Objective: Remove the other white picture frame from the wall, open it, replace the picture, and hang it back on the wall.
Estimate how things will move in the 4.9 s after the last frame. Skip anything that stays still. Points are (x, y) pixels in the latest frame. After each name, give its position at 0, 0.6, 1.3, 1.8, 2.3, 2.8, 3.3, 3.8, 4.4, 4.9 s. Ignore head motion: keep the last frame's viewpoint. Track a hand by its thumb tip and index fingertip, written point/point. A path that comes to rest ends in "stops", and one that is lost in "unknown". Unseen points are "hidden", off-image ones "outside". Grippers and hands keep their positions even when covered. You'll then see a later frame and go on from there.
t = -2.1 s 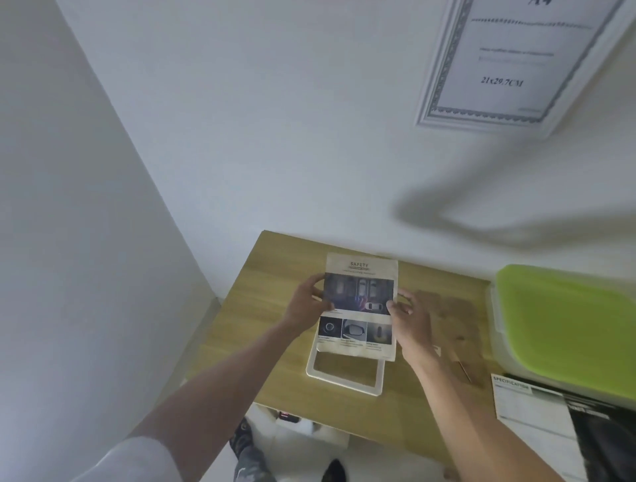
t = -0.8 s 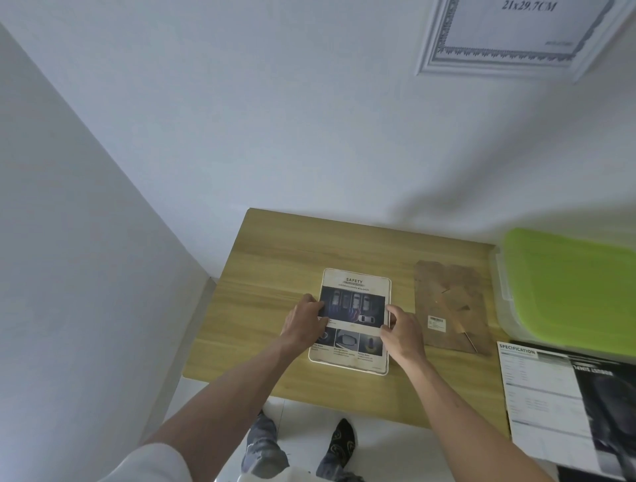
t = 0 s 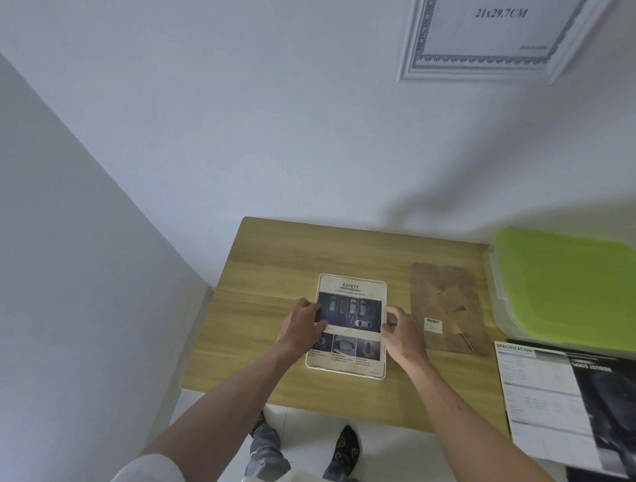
brown frame backing board: (448, 308) (446, 304) (417, 287) (357, 299) (349, 320) (349, 327) (348, 329) (349, 328) (349, 327) (361, 331)
left hand: (324, 319)/(319, 309) (424, 318)/(416, 312) (389, 291)/(390, 282) (327, 314)/(327, 289) (315, 341)/(322, 325) (319, 346)/(317, 331) (319, 343)/(312, 322) (318, 345)/(333, 278) (320, 345)/(324, 277) (337, 332)/(319, 297)
right hand: (384, 327)/(385, 308) (466, 323)/(476, 311) (443, 304)/(457, 293) (381, 325)/(393, 298) (378, 349)/(387, 317) (377, 358)/(388, 327) (373, 358)/(383, 322) (371, 359)/(367, 285) (372, 357)/(371, 290) (388, 334)/(391, 325)

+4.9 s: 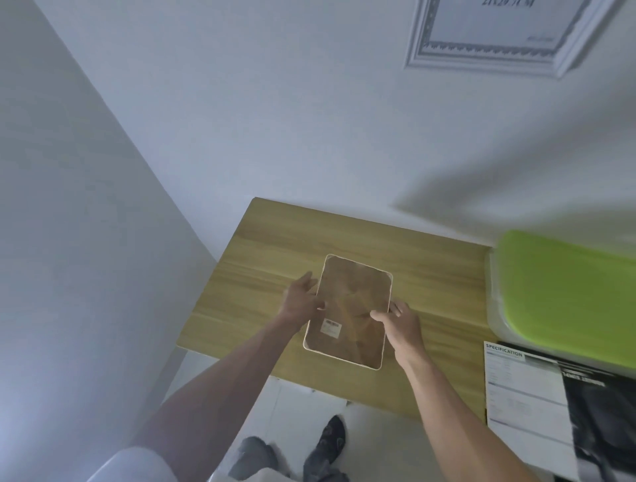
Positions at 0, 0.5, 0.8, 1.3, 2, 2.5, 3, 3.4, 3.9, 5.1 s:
white picture frame: (349, 312) (333, 297) (335, 305) (413, 286) outside outside outside outside outside outside
printed car picture: hidden hidden hidden (414, 298) outside outside outside outside outside outside
brown frame backing board: (349, 312) (337, 304) hidden hidden hidden hidden hidden hidden hidden hidden
left hand: (325, 310)/(313, 276) (323, 304)/(328, 280) (341, 331)/(336, 306) (355, 244)/(332, 194) outside unknown
right hand: (374, 318)/(378, 310) (356, 283)/(361, 260) (331, 280)/(353, 258) (537, 281)/(544, 238) outside unknown

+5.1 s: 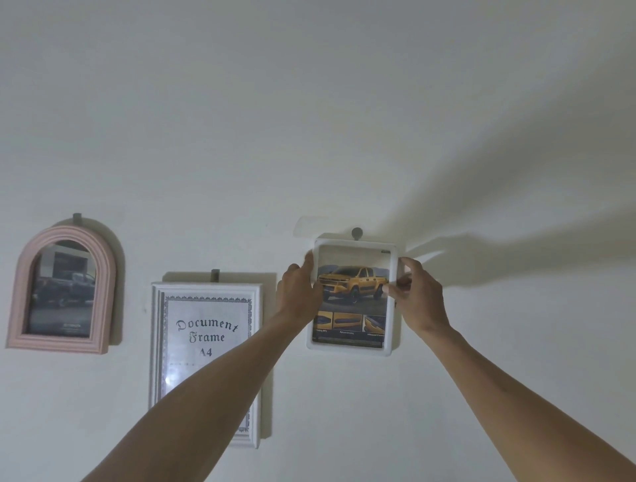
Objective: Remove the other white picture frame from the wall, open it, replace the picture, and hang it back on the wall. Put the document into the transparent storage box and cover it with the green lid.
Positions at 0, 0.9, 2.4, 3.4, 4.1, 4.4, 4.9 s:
white picture frame: (353, 296) (353, 310) stops
left hand: (319, 279)/(313, 249) (321, 311)/(304, 285) outside outside outside outside outside
right hand: (386, 286)/(397, 263) (399, 323)/(413, 300) outside outside outside outside outside

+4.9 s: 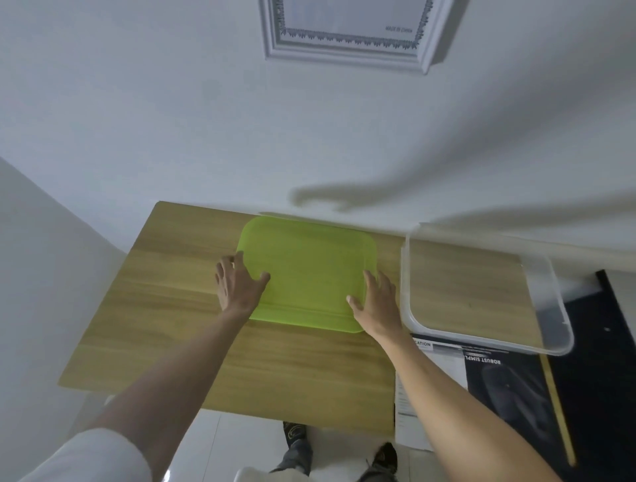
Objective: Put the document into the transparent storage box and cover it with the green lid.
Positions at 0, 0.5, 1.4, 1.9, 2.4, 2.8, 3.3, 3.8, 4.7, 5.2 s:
black and white brochure documents: (477, 400) (477, 400) (482, 407) (491, 420) (495, 452) (492, 476) (513, 420) (512, 296) (478, 301) (474, 301)
left hand: (267, 276)/(242, 257) (393, 356)/(374, 343) (431, 410)/(401, 389) (423, 424)/(420, 398) (427, 468)/(412, 432) outside/(398, 449) (425, 422)/(419, 389) (446, 289)/(448, 265) (444, 307)/(440, 277) (441, 317)/(434, 297)
right hand: (351, 294)/(368, 270) (442, 362)/(433, 358) (528, 429)/(562, 406) (535, 441)/(570, 410) (557, 476)/(569, 454) outside/(576, 475) (598, 465)/(610, 423) (576, 324)/(590, 304) (507, 317)/(504, 285) (495, 324)/(494, 289)

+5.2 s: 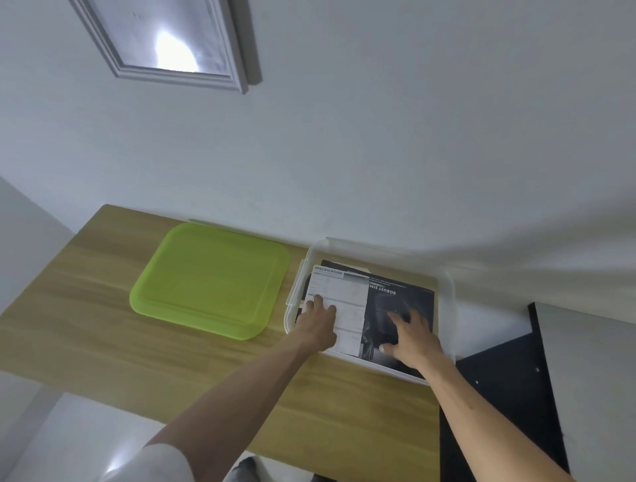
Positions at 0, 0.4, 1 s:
left hand: (325, 332)/(327, 313) (299, 272)/(298, 255) (171, 269)/(154, 257)
right hand: (381, 346)/(391, 310) (337, 286)/(352, 263) (242, 289)/(273, 273)

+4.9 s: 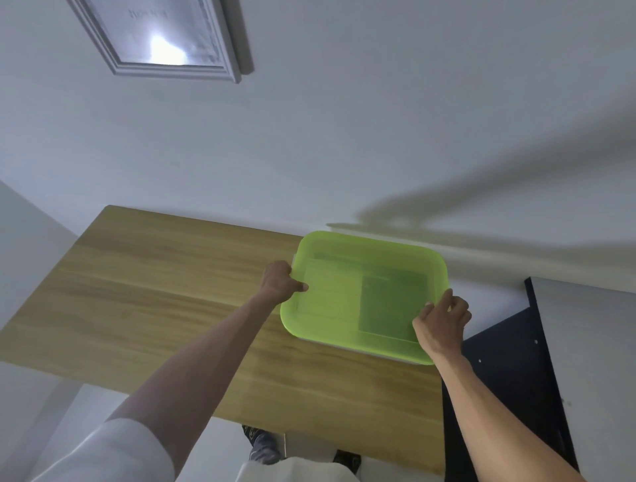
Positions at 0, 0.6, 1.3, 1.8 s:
left hand: (307, 288)/(289, 278) (332, 291)/(318, 258) (345, 292)/(324, 263) (346, 282)/(327, 252)
right hand: (429, 308)/(449, 296) (403, 297)/(418, 277) (393, 296)/(412, 273) (390, 287)/(411, 264)

